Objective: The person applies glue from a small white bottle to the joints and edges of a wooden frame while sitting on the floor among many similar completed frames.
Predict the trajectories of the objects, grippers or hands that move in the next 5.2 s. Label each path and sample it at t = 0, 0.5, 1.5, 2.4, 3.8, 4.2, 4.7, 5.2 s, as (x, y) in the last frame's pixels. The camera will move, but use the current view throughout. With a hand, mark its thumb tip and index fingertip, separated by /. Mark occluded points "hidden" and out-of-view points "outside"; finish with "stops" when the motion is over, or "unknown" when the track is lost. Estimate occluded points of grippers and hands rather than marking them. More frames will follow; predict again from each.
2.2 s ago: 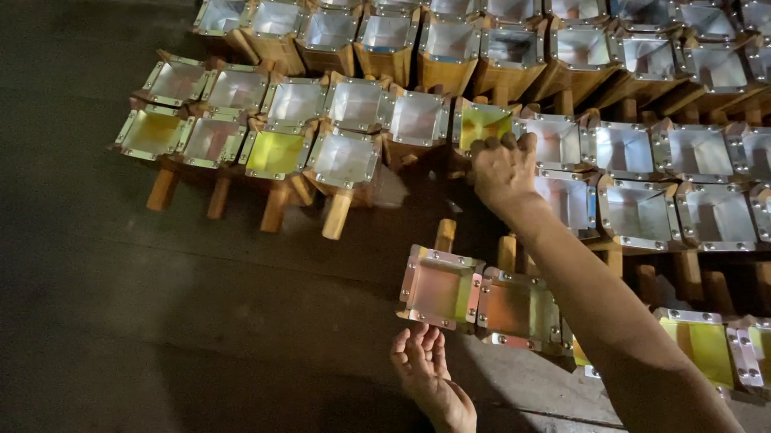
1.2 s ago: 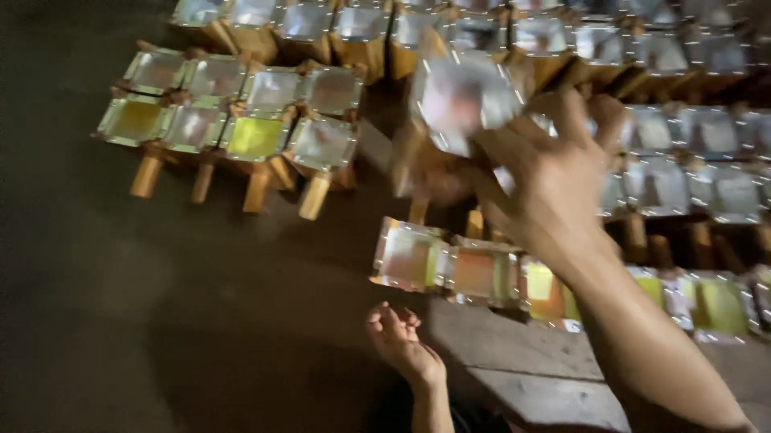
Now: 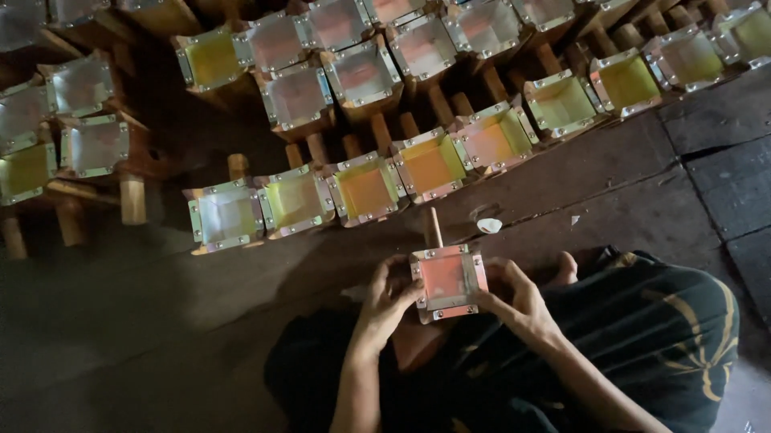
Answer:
wooden box frame with metal rim and peg handle: (447, 283) (448, 278) (452, 280) (444, 283) (455, 285) (454, 288) (450, 282) (433, 295)
small white glue bottle: (489, 225) (489, 225) (489, 225) (489, 225) (489, 225) (489, 225) (506, 231) (560, 277)
left hand: (426, 283)/(412, 259) (431, 289)/(408, 252) (437, 300)/(403, 278) (423, 296)/(399, 283) (434, 308)/(408, 290) (434, 307)/(408, 291) (428, 304)/(407, 287) (424, 340)/(391, 331)
right hand: (472, 293)/(479, 265) (467, 276)/(473, 252) (492, 246)/(515, 217) (523, 263)/(534, 259) (479, 313)/(465, 312) (517, 262)/(531, 258) (498, 235)/(501, 224) (545, 289)/(561, 262)

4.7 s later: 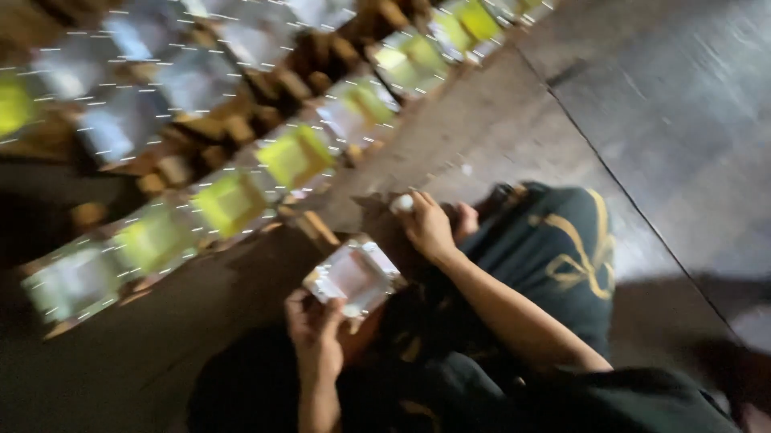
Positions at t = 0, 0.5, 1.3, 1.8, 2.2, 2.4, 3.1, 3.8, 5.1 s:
wooden box frame with metal rim and peg handle: (352, 274) (337, 293) (302, 295) (304, 292) (302, 291) (303, 291) (309, 288) (317, 287) (322, 286)
small white glue bottle: (404, 203) (447, 239) (378, 339) (366, 346) (363, 347) (365, 347) (402, 299) (395, 305) (423, 281)
left hand: (337, 302)/(316, 291) (343, 339)/(308, 341) (329, 339)/(299, 348) (333, 338)/(301, 345) (334, 340)/(299, 343) (335, 339)/(301, 345) (341, 331)/(303, 340) (350, 336)/(312, 346) (358, 326)/(319, 336)
right hand: (398, 210)/(399, 197) (439, 253)/(447, 224) (382, 343)/(376, 326) (368, 346)/(362, 335) (368, 345)/(360, 336) (370, 346)/(360, 336) (406, 303)/(399, 287) (397, 308)/(393, 296) (422, 286)/(419, 274)

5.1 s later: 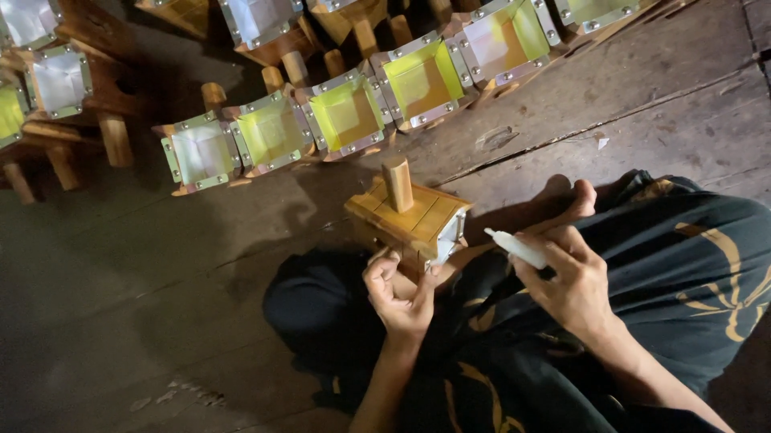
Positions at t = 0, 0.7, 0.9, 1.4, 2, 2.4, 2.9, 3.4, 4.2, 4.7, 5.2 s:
wooden box frame with metal rim and peg handle: (407, 221) (406, 222) (405, 221) (401, 219) (402, 219) (405, 223) (411, 226) (407, 228) (409, 227) (429, 216) (447, 254)
small white glue bottle: (518, 248) (483, 259) (478, 255) (471, 249) (469, 248) (509, 228) (489, 221) (477, 216) (491, 210) (522, 196) (545, 183)
left hand: (432, 271)/(392, 268) (443, 234)/(405, 212) (441, 232)/(403, 211) (440, 231)/(402, 210) (440, 231)/(406, 210) (432, 227)/(399, 205) (443, 229)/(417, 206) (442, 232)/(418, 208) (442, 232)/(415, 208) (422, 211)/(389, 186) (434, 209)/(445, 204)
right hand: (514, 253)/(516, 239) (482, 260)/(478, 251) (478, 257)/(474, 247) (474, 255)/(471, 245) (474, 254)/(470, 246) (507, 232)/(506, 218) (496, 225)/(491, 211) (493, 215)/(485, 215) (501, 213)/(496, 206) (520, 201)/(526, 183) (562, 185)/(556, 169)

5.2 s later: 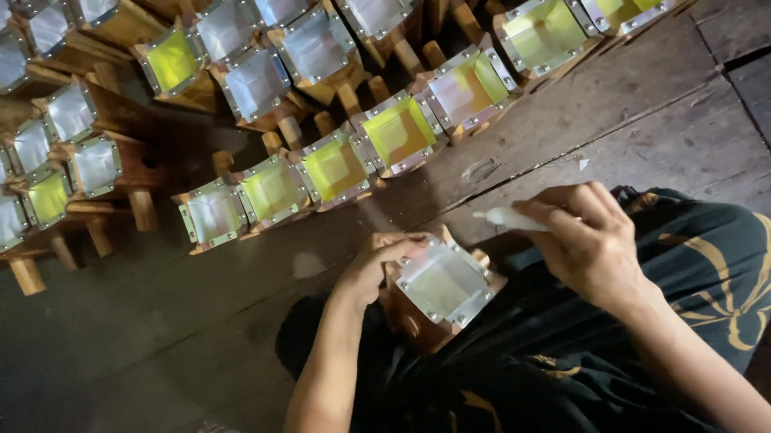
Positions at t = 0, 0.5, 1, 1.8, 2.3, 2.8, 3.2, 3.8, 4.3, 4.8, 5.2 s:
small white glue bottle: (512, 219) (498, 236) (484, 237) (495, 228) (476, 239) (468, 237) (469, 239) (435, 240) (421, 240) stops
left hand: (421, 248)/(433, 241) (449, 240)/(452, 244) (448, 239)/(452, 243) (440, 236)/(453, 241) (430, 234)/(433, 239) (434, 236)/(445, 236) (434, 237)/(446, 238) (421, 248)/(438, 249) (428, 242)/(437, 248) (433, 246)/(441, 249) (434, 246)/(444, 253)
right hand: (528, 219)/(519, 205) (507, 224)/(499, 231) (490, 230)/(489, 237) (519, 218)/(491, 216) (493, 245)/(483, 239) (477, 242)/(481, 237) (482, 234)/(482, 234) (452, 245)/(433, 232) (439, 246)/(429, 247) (430, 246)/(430, 249) (432, 246)/(432, 247)

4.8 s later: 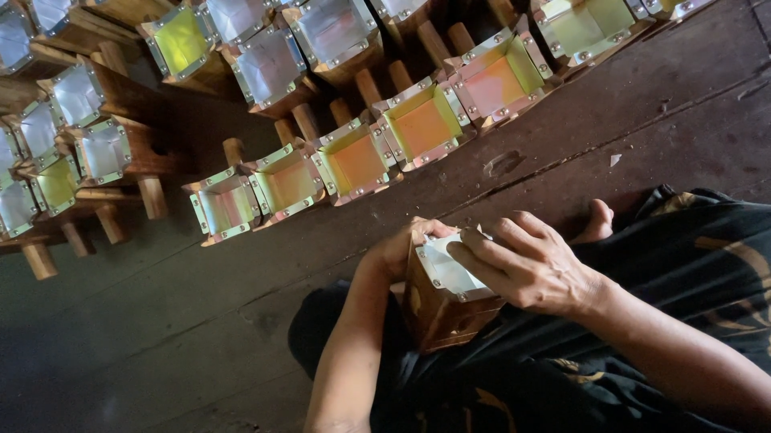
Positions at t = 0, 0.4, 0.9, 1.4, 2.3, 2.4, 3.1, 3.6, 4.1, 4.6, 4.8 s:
wooden box frame with metal rim and peg handle: (452, 289) (452, 287) (448, 281) (446, 286) (467, 287) (466, 288) (467, 289) (434, 280) (428, 277) (423, 274) (421, 271)
small white glue bottle: (451, 245) (452, 244) (535, 227) (505, 254) (526, 286) (523, 285) (515, 282) (528, 285) (513, 279) (502, 276) (508, 279)
left hand: (453, 242)/(462, 245) (457, 244)/(466, 251) (434, 247)/(446, 239) (422, 244)/(437, 246) (467, 261)/(443, 237) (467, 261)/(443, 236) (473, 267)/(448, 240) (466, 287)/(449, 249) (466, 288)/(450, 254) stops
right hand: (465, 251)/(463, 253) (466, 252)/(464, 252) (551, 225)/(538, 215) (520, 250)/(510, 242) (541, 283)/(531, 276) (540, 283)/(529, 276) (543, 278)/(527, 271) (549, 275)/(535, 265) (534, 274)/(521, 264) (526, 264)/(509, 258) (531, 273)/(518, 265)

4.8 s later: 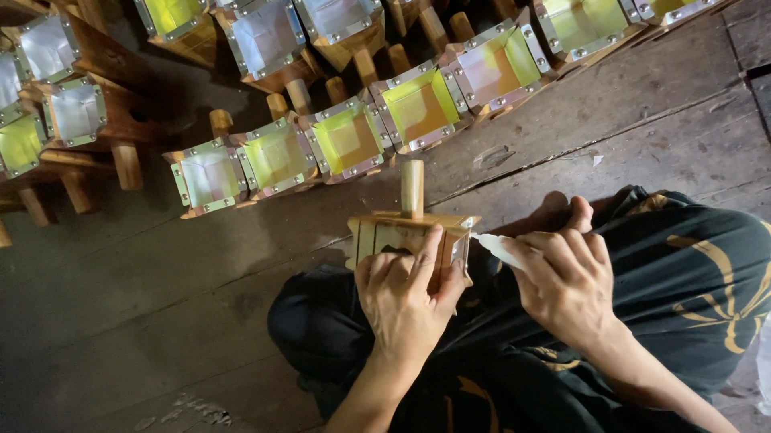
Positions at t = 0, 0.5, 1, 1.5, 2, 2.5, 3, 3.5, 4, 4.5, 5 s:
wooden box frame with metal rim and peg handle: (412, 244) (410, 240) (408, 239) (402, 244) (428, 267) (412, 268) (397, 311) (386, 237) (152, 62) (182, 35) (203, 44)
small white glue bottle: (500, 249) (492, 290) (484, 287) (530, 241) (489, 178) (476, 195) (476, 195) hidden hidden hidden hidden
left hand: (453, 259)/(439, 229) (456, 259)/(437, 232) (457, 257)/(437, 231) (436, 265)/(410, 243) (405, 277)/(368, 244) (376, 273)/(357, 246) (402, 295)/(403, 224) (242, 230)/(197, 196) (219, 214)/(219, 204) (244, 216)/(234, 203) (244, 216)/(230, 202)
right hand: (517, 252)/(505, 242) (498, 295)/(495, 281) (494, 295)/(487, 279) (531, 252)/(536, 234) (489, 195)/(491, 177) (496, 204)/(487, 172) (422, 393)/(358, 284) (403, 284)/(371, 187) (144, 92)/(182, 9) (166, 41)/outside (173, 58)/(232, 3)

